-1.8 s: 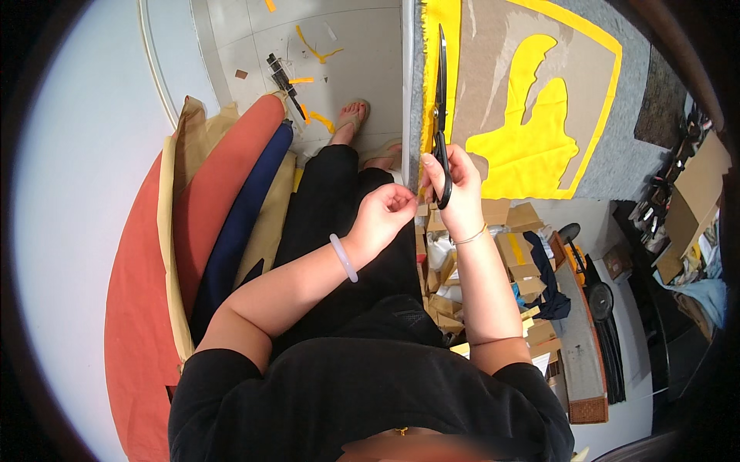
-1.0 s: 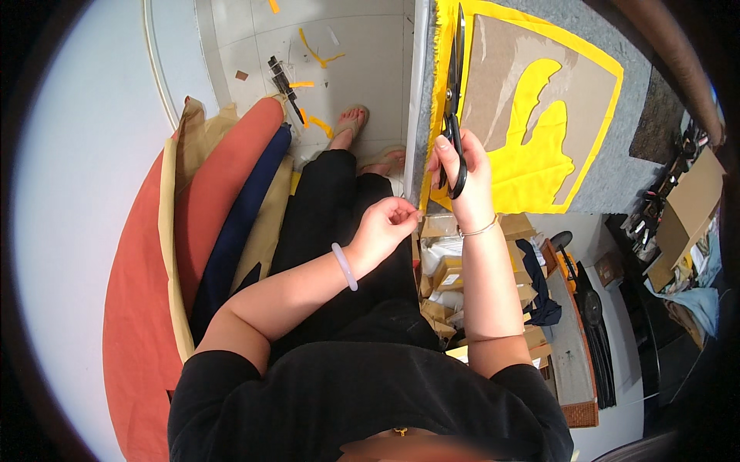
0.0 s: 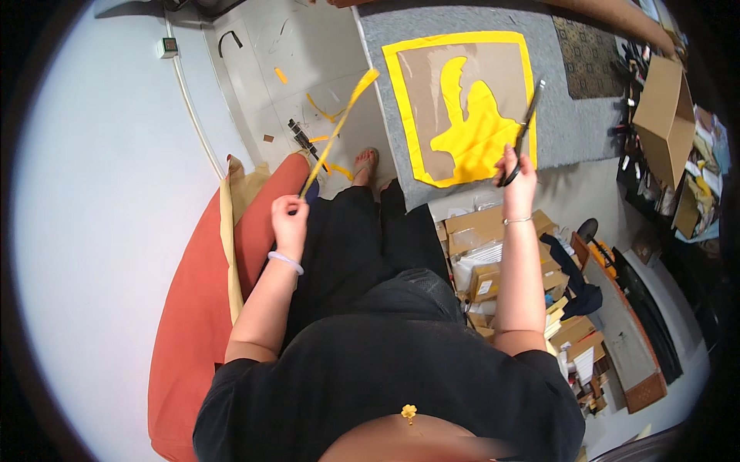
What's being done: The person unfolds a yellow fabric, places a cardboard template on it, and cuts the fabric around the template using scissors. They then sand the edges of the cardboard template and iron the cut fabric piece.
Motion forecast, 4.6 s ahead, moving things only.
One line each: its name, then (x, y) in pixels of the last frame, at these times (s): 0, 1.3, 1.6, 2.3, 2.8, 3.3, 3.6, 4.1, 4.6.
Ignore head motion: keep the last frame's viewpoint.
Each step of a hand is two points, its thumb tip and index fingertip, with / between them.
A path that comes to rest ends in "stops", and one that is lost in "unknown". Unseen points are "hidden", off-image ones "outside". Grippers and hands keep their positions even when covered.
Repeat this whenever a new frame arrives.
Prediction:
large black tailor's scissors: (523, 134) (589, 117) (589, 117) (589, 117) (589, 117) hidden hidden hidden hidden
yellow fabric piece: (468, 121) (464, 115) (461, 120) (494, 137) (577, 108) outside outside hidden hidden
thin yellow fabric strip: (338, 129) (305, 138) (354, 86) hidden hidden hidden hidden hidden hidden
brown cardboard template: (460, 98) (447, 83) (447, 92) (475, 90) outside hidden hidden hidden hidden
left hand: (302, 203)/(299, 203) (251, 121)/(248, 118) (348, 68)/(349, 64) (447, 78)/(445, 71) outside unknown
right hand: (506, 148)/(504, 157) (521, 155)/(531, 150) (509, 101)/(525, 102) (545, 116)/(551, 114) (635, 137)/(628, 131) unknown

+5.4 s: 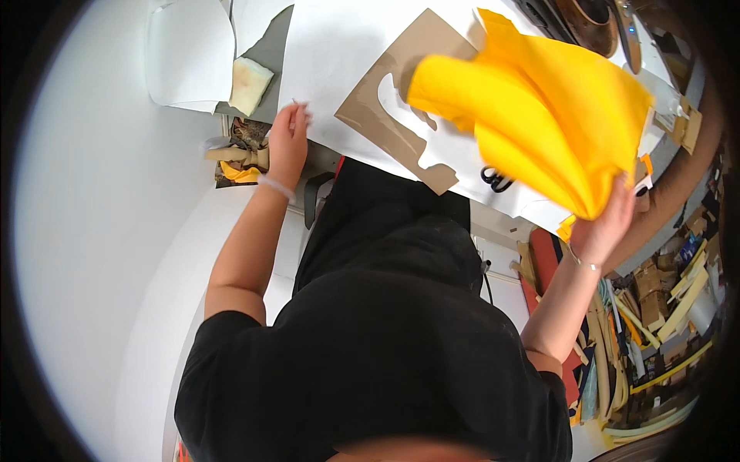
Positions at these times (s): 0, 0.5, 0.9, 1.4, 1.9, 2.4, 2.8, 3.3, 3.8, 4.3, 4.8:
yellow fabric piece: (543, 110) (449, 76) (449, 76) (449, 76) (449, 76) (449, 76) (449, 76) (449, 76) (449, 76) (442, 64) (604, 150)
brown cardboard template: (399, 98) (399, 98) (399, 98) (399, 98) (399, 98) (399, 98) (399, 98) (399, 98) (399, 98) (399, 98) (375, 83)
chair with red seat and gray-covered back: (324, 191) (324, 191) (324, 191) (370, 203) (413, 216) (449, 227) (457, 215) stops
left hand: (302, 110)/(306, 106) (326, 250)/(324, 254) (324, 250)/(322, 253) (312, 193)/(296, 184) (313, 156)/(305, 151) (320, 138)/(310, 131) (350, 142)/(341, 140) (333, 180)/(330, 175) (411, 166)/(422, 158) (386, 166)/(388, 150) (345, 135)/(333, 115)
right hand: (624, 179)/(616, 162) (516, 258)/(517, 257) (482, 254)/(480, 257) (453, 208)/(457, 210) (457, 201)/(461, 204) (476, 184)/(482, 187) (448, 179)/(456, 182) (420, 229)/(427, 234) (452, 188)/(477, 184) (462, 126)/(482, 111) (635, 218)/(642, 205)

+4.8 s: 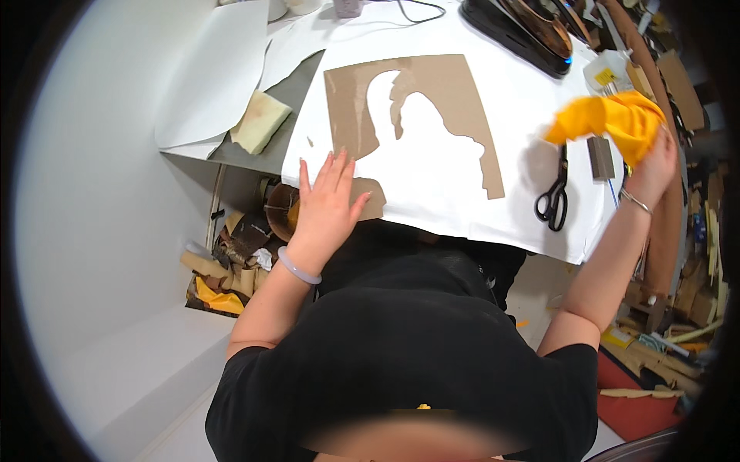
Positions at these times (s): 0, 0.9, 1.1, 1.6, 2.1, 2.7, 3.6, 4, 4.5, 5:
yellow fabric piece: (610, 121) (577, 133) stops
brown cardboard template: (402, 110) (387, 111) (390, 105) (342, 159) (211, 248) (183, 302) (174, 289) (165, 300) (137, 307) (131, 302)
gray sanding block: (600, 158) (600, 158) (602, 174) (673, 160) (231, 207) (149, 272) (117, 211) (122, 244) (124, 253) (153, 286)
left hand: (363, 196)/(351, 161) (315, 104)/(326, 108) (311, 106)/(318, 97) (261, 199)/(261, 167) (182, 286)/(162, 249) (172, 317)/(156, 294) (166, 324)/(148, 298) (158, 331)/(140, 304) (152, 339)/(125, 322) (151, 345)/(127, 332)
right hand: (662, 125)/(658, 122) (518, 134)/(524, 119) (591, 167)/(630, 162) (664, 169)/(687, 171) (269, 257)/(214, 238) (174, 281)/(139, 290) (143, 240)/(107, 221) (156, 268)/(116, 266) (154, 292)/(109, 268) (178, 322)/(139, 311)

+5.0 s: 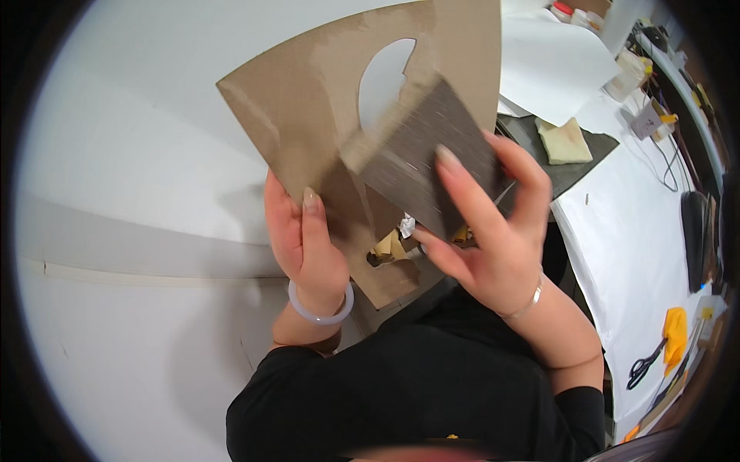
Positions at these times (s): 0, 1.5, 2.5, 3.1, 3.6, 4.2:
brown cardboard template: (370, 133) (685, 287) hidden (659, 248) (569, 227) (553, 223)
gray sanding block: (428, 156) hidden (648, 252) (648, 252) (638, 242) (666, 244)
left hand: (308, 199)/(287, 149) (615, 188)/(624, 163) (653, 295)/(662, 280) (627, 261)/(630, 249) (538, 238)/(544, 231) (524, 261)/(534, 245)
right hand: (427, 227)/(431, 164) (688, 338)/(687, 311) unknown

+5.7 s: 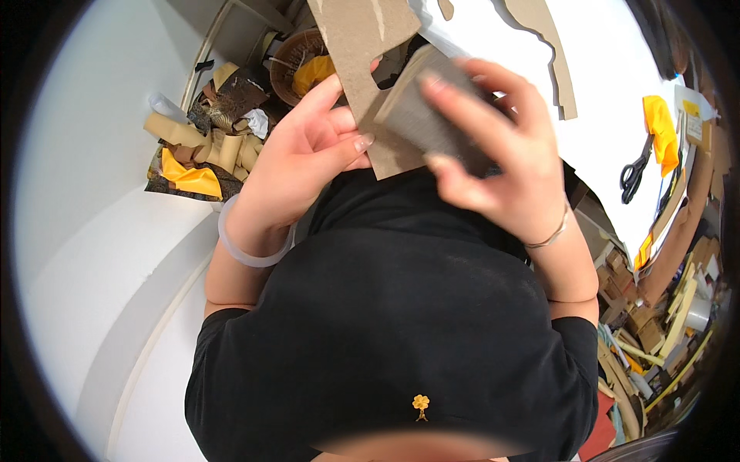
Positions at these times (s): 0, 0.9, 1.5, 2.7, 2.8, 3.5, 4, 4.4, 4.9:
gray sanding block: (434, 113) (436, 102) (488, 113) (541, 148) (535, 150) (501, 179) (507, 185) (516, 182) (504, 177)
left hand: (368, 138)/(372, 67) (359, 129)/(362, 60) (362, 122)/(362, 50) (409, 135)/(406, 117) (411, 134)/(408, 114) (426, 138)/(423, 112) (426, 136)/(423, 111) (428, 134)/(424, 111) (427, 137)/(421, 123)
right hand: (451, 140)/(440, 75) (469, 127)/(469, 65) (500, 145)/(511, 88) (516, 172)/(544, 119) (521, 187)/(548, 123) (517, 199)/(517, 135) (524, 184)/(508, 134) (540, 192)/(515, 136) (523, 188)/(519, 135)

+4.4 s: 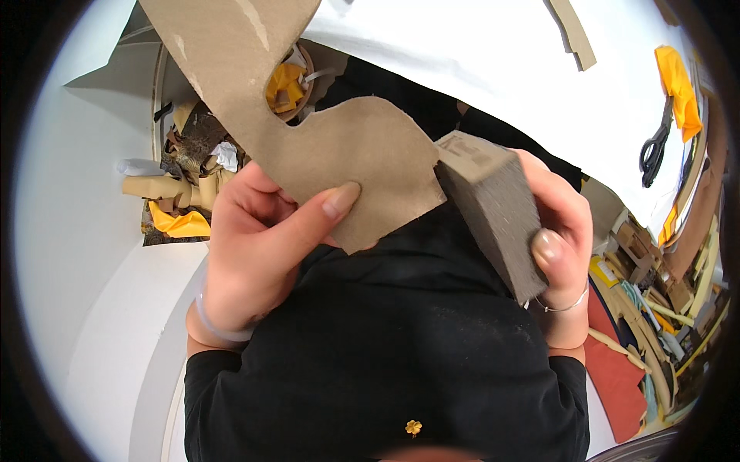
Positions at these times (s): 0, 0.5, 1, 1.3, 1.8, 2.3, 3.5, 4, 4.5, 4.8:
brown cardboard template: (249, 75) (253, 68) (256, 56) (252, 42) (254, 32) (256, 33) (276, 62) (271, 60) (266, 61) (262, 51)
gray sanding block: (494, 211) (480, 201) (475, 198) (471, 190) (480, 211) (579, 189) (463, 191) (462, 198) (472, 206) (473, 202)
left hand: (340, 196)/(339, 154) (345, 193)/(341, 170) (347, 188)/(347, 163) (342, 187)/(343, 159) (344, 174)/(347, 136) (350, 161)/(339, 89) (323, 114)/(316, 64) (319, 112)/(320, 59) stops
right hand: (518, 243)/(480, 155) (498, 229)/(489, 146) (486, 213)/(476, 138) (481, 205)/(471, 137) (494, 219)/(475, 144) (605, 241)/(594, 143) (466, 235)/(475, 145) (474, 209)/(469, 140) (479, 206)/(468, 146) (477, 204)/(462, 143)

